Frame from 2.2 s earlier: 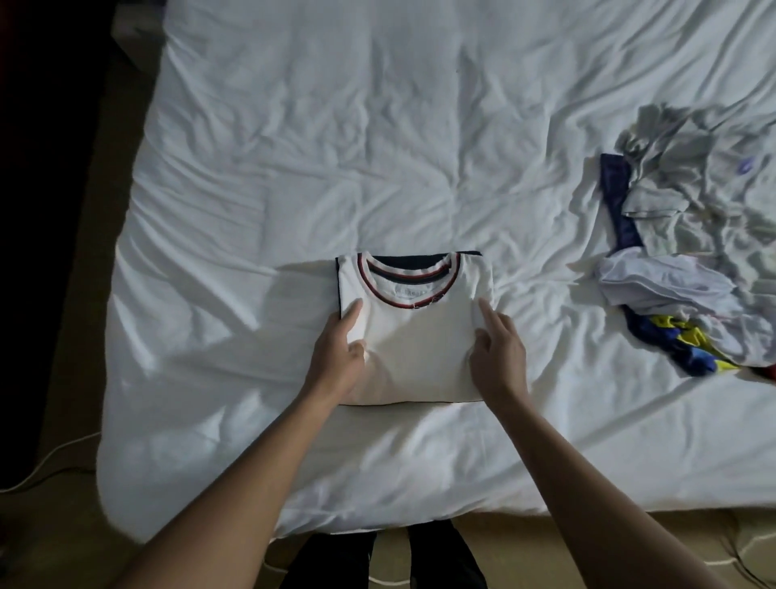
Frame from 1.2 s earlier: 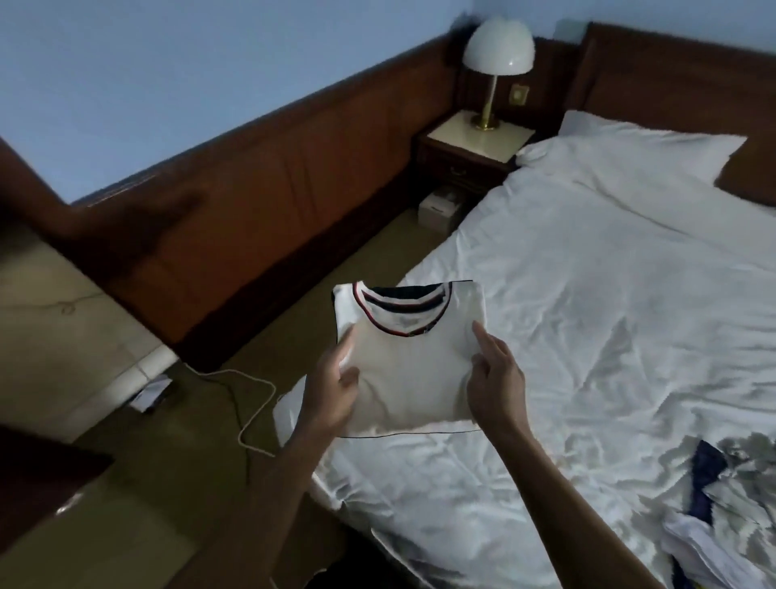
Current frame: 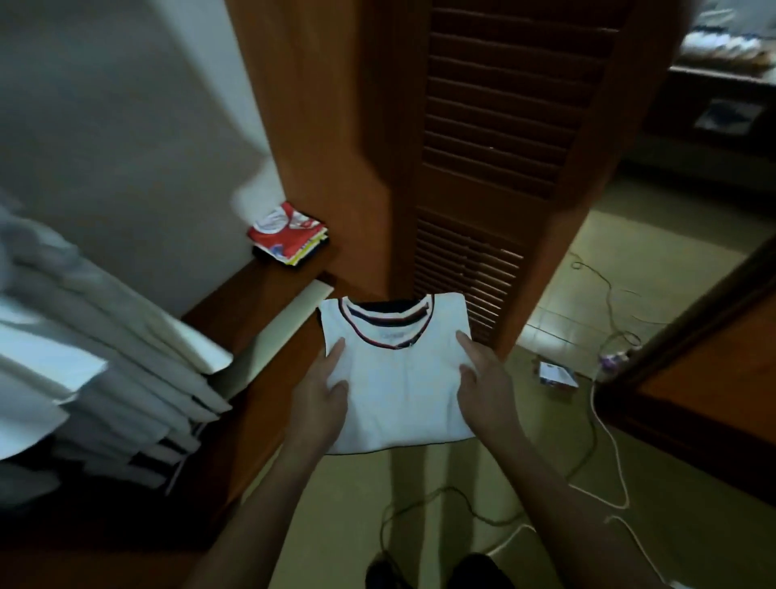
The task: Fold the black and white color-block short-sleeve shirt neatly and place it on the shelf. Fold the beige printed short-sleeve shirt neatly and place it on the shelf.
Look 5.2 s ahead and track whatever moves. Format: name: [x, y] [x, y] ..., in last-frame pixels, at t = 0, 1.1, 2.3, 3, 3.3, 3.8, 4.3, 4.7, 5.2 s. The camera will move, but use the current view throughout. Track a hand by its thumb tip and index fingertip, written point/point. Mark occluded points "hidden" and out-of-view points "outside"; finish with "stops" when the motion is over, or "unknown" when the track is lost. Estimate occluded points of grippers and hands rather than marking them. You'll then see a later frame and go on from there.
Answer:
folded black and white shirt with red-trimmed collar: [398, 376] [309, 232] [284, 220] [285, 222] [285, 222] [285, 222] hidden hidden hidden
left hand: [342, 381]/[343, 341] [285, 249]/[273, 234] [285, 246]/[274, 243] [273, 243]/[270, 242] [263, 226]/[265, 221] [322, 180]/[333, 176] [501, 227]/[509, 228] [686, 368]/[705, 377] outside
right hand: [468, 364]/[460, 334] [341, 216]/[328, 207] [299, 226]/[296, 216] [298, 226]/[300, 227] [301, 209]/[305, 216] [368, 191]/[373, 196] [531, 283]/[547, 277] [717, 480]/[753, 497] outside

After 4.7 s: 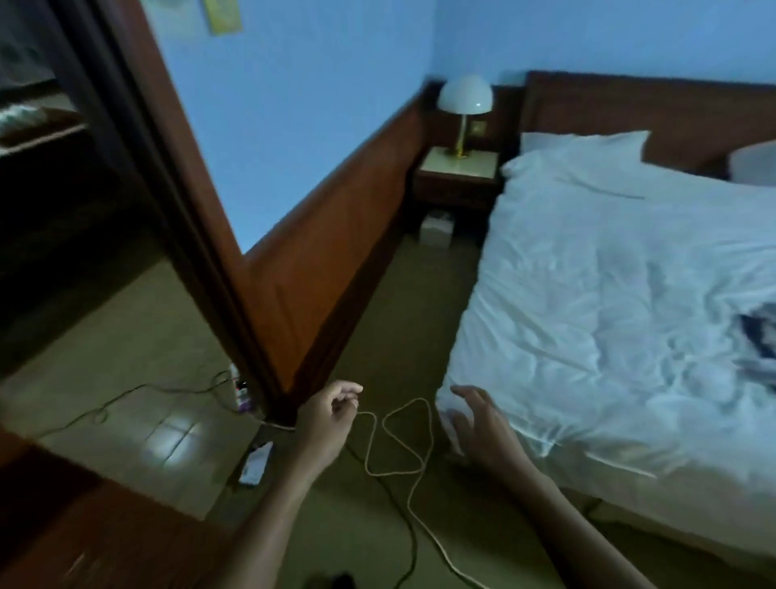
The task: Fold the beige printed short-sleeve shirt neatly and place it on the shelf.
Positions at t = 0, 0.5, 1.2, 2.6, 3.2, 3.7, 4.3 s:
beige shirt with purple print: [769, 328] [769, 328] [769, 328] outside outside [728, 251] [710, 174]
left hand: [353, 403]/[364, 393] [596, 330]/[607, 329] outside [740, 400]/[727, 373] [738, 350]/[731, 343] [698, 217]/[717, 213] [717, 66]/[715, 84]
right hand: [452, 410]/[452, 388] [685, 385]/[698, 376] outside outside outside outside outside

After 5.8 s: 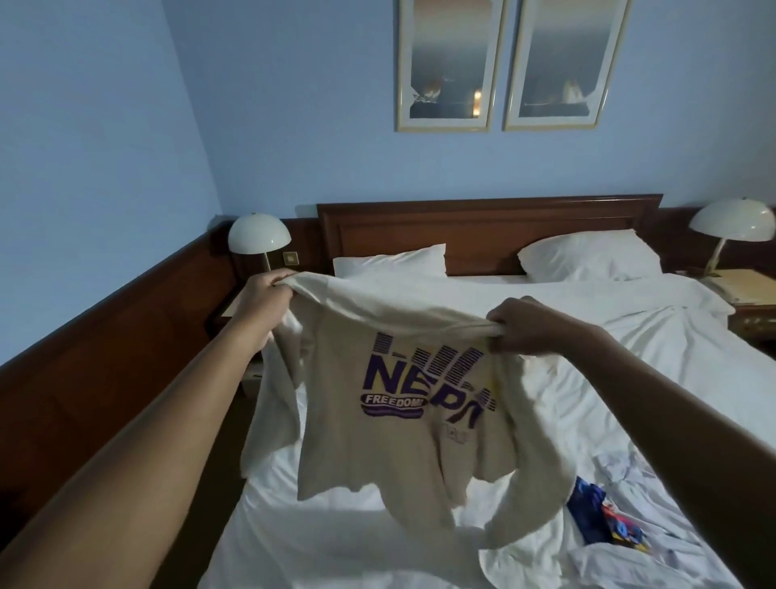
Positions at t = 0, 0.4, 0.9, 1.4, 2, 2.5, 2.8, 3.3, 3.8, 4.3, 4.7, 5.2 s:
beige shirt with purple print: [412, 401] [436, 393] [412, 409] [431, 449] [391, 432] [412, 426] [415, 392] [407, 281] [407, 460] [402, 523] [402, 509] [405, 503]
left hand: [287, 288]/[310, 277] [392, 362]/[386, 324] [399, 280]/[394, 296] [421, 392]/[428, 352] [382, 295]/[388, 293] [329, 306]/[328, 296] [306, 281]/[321, 279] [320, 225]/[330, 220] [282, 513]/[297, 500] outside outside [341, 537]/[340, 507]
right hand: [489, 348]/[502, 347] [445, 308]/[440, 310] [449, 393]/[459, 403] [424, 341]/[415, 340] [436, 446]/[446, 444] [488, 418]/[489, 414] [516, 329]/[519, 331] [534, 281]/[522, 265] [515, 513]/[486, 502] outside [441, 512]/[436, 515] [449, 512]/[458, 488]

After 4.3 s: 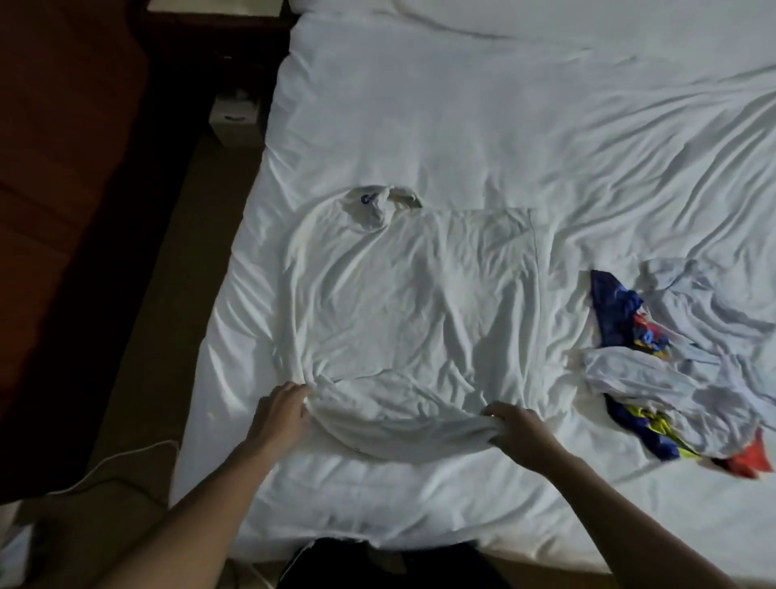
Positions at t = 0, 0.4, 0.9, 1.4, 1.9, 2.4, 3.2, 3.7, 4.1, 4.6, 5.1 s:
beige shirt with purple print: [415, 322] [414, 306] [417, 297] [420, 295] [428, 325] [433, 314] [436, 336] [433, 334] [436, 341] [412, 346] [408, 343]
left hand: [309, 411]/[313, 390] [359, 419]/[354, 409] [345, 327]/[343, 298] [398, 358]/[406, 354] [405, 427]/[403, 418] [424, 360]/[415, 331] [380, 422]/[396, 414] [401, 379]/[401, 374] [344, 369]/[336, 346] [275, 381]/[266, 380] [287, 387]/[281, 385]
right hand: [493, 442]/[481, 423] [464, 320]/[457, 321] [468, 312]/[482, 287] [529, 416]/[510, 385] [542, 450]/[532, 426] [540, 372]/[540, 374] [576, 442]/[579, 438] [539, 385]/[543, 384] [464, 370]/[463, 354] [375, 376]/[382, 380] [370, 386]/[385, 390]

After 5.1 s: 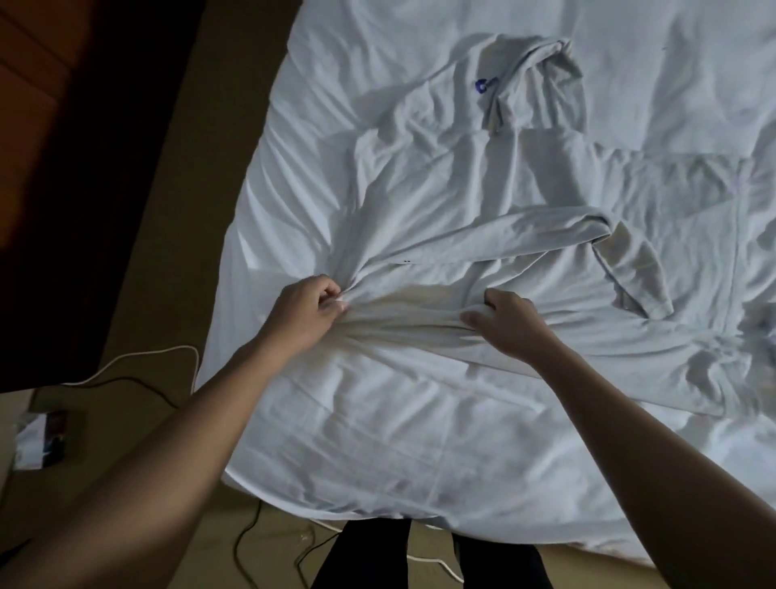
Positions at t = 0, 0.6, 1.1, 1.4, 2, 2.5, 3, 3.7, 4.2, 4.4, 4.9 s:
beige shirt with purple print: [533, 261] [514, 241] [473, 222] [490, 230] [515, 246] [532, 254] [539, 258] [541, 256] [526, 253] [524, 255] [515, 248]
left hand: [348, 303]/[339, 299] [337, 273]/[312, 284] [289, 269]/[280, 278] [313, 259]/[304, 237] [356, 230]/[354, 231] [370, 319]/[388, 303] [440, 324]/[461, 316] [371, 290]/[361, 268] [291, 291]/[293, 291] [290, 279]/[294, 273] [259, 272]/[279, 271]
right hand: [465, 315]/[486, 324] [380, 155]/[379, 142] [342, 134]/[341, 126] [374, 170]/[372, 138] [614, 239]/[610, 222] [735, 379]/[716, 340] [761, 381]/[749, 355] [540, 318]/[530, 293] [428, 265]/[431, 262] [433, 259]/[441, 248] [378, 321]/[379, 283]

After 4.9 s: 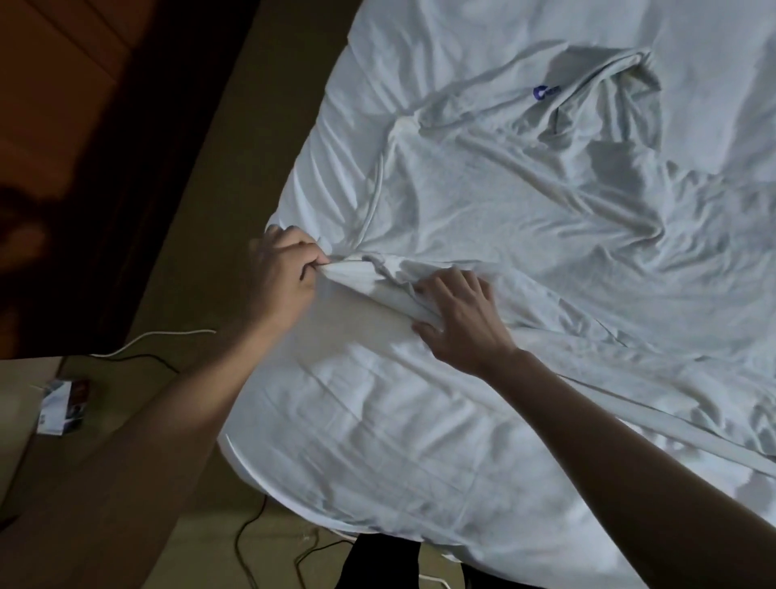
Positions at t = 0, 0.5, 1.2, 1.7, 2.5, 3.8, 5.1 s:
beige shirt with purple print: [576, 267] [574, 264] [565, 264] [565, 264] [565, 264] [577, 297] [547, 303]
left hand: [300, 266]/[321, 267] [361, 262]/[355, 256] [486, 329]/[493, 293] [484, 331]/[487, 292] [624, 360]/[603, 320] [579, 224]/[582, 223] [511, 324]/[534, 317]
right hand: [417, 330]/[422, 290] [456, 279]/[467, 257] [523, 339]/[538, 304] [702, 389]/[723, 352] outside outside [765, 449]/[738, 414]

